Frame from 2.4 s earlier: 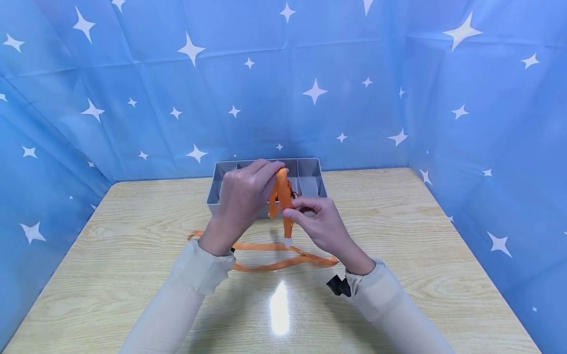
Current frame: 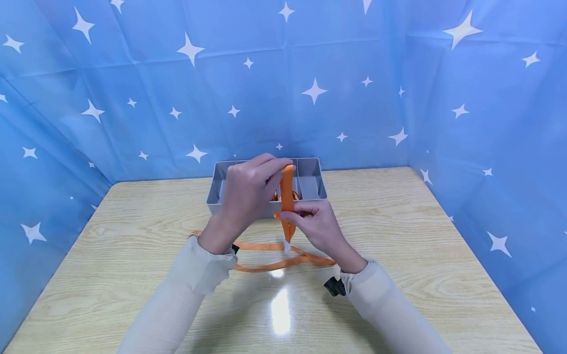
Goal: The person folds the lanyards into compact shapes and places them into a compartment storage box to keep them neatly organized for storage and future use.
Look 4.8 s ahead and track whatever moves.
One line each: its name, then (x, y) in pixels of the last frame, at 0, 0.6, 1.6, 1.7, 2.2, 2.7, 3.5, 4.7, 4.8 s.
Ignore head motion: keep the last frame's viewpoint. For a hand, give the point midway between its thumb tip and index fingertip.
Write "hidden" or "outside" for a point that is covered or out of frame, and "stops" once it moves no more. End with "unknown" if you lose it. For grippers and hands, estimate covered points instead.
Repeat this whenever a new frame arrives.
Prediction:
orange lanyard with white clip: (287, 199) (280, 200) (296, 200) (296, 200) (300, 199) (304, 200) (306, 200) (304, 193) (303, 191)
left hand: (297, 167) (281, 161) (286, 175) (286, 176) (293, 187) (299, 204) (305, 211) stops
right hand: (288, 215) (288, 224) (301, 208) (301, 207) (307, 196) (312, 186) (312, 184) (315, 190) (316, 191)

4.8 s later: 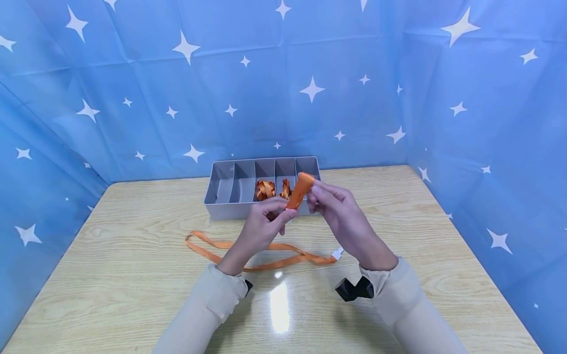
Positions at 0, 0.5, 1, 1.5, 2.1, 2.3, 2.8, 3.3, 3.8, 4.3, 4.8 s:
left hand: (302, 215) (300, 212) (301, 209) (300, 204) (299, 202) (299, 201) (297, 199) stops
right hand: (314, 191) (317, 185) (321, 180) (321, 180) (311, 189) (305, 196) (295, 212) (293, 217) (293, 216) (296, 215) (298, 214)

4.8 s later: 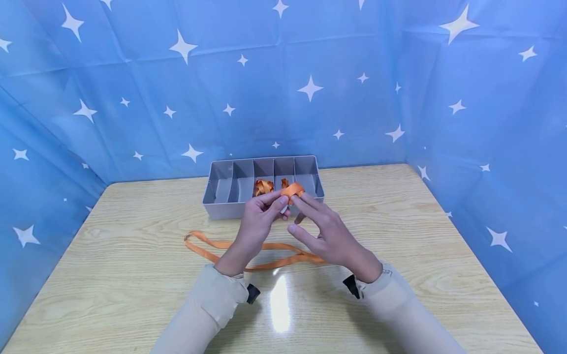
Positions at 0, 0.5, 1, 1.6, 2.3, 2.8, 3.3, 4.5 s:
orange lanyard with white clip: (293, 191) (281, 187) (251, 177) (238, 177) (243, 186) stops
left hand: (296, 196) (285, 190) (255, 177) (242, 178) (249, 186) (252, 188) (254, 190) (276, 209)
right hand: (297, 213) (301, 208) (315, 182) (317, 185) (318, 188) (318, 188) (317, 188) (300, 226)

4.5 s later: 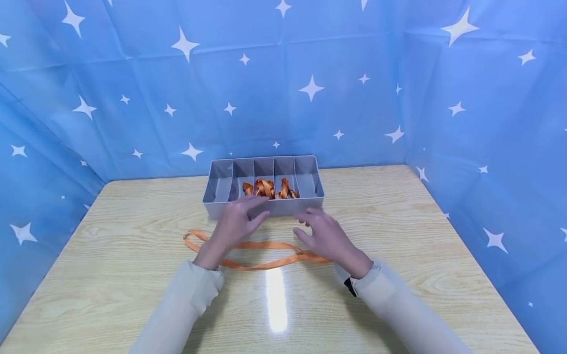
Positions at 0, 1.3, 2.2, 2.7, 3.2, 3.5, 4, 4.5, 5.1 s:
orange lanyard with white clip: (261, 255) (275, 254) (274, 218) (275, 208) (277, 211) (279, 213) (284, 212) (286, 215) (286, 209)
left hand: (277, 209) (287, 260) (274, 218) (268, 197) (275, 192) (282, 189) (289, 187) stops
right hand: (300, 225) (310, 250) (312, 230) (306, 233) (299, 241) (290, 238) (287, 216) (292, 216) (292, 215)

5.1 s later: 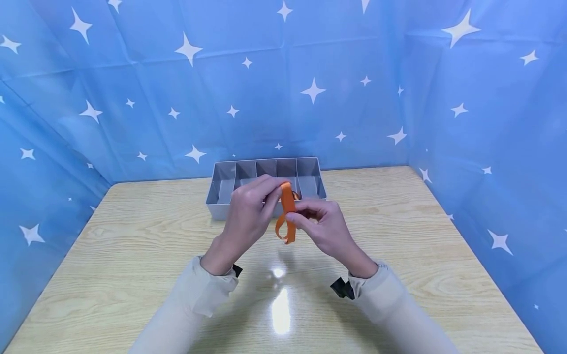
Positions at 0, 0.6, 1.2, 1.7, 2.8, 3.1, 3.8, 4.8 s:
orange lanyard with white clip: (288, 210) (289, 210) (290, 214) (288, 214) (287, 214) (292, 212) (302, 207) (301, 207)
left hand: (294, 186) (294, 184) (299, 186) (297, 184) (277, 172) (283, 179) (294, 200) (302, 208)
right hand: (294, 216) (297, 208) (294, 211) (289, 224) (295, 234) (301, 226) (313, 209) (306, 203)

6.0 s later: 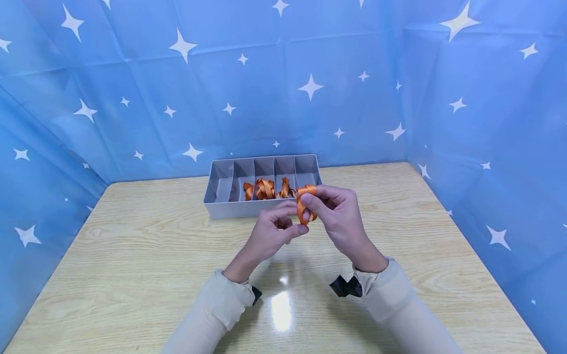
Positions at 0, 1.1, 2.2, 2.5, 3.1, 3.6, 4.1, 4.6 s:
left hand: (314, 221) (306, 223) (302, 218) (302, 216) (302, 216) (304, 220) (301, 215) (300, 211)
right hand: (307, 199) (317, 195) (327, 194) (328, 188) (327, 189) (324, 191) (323, 193) (315, 201)

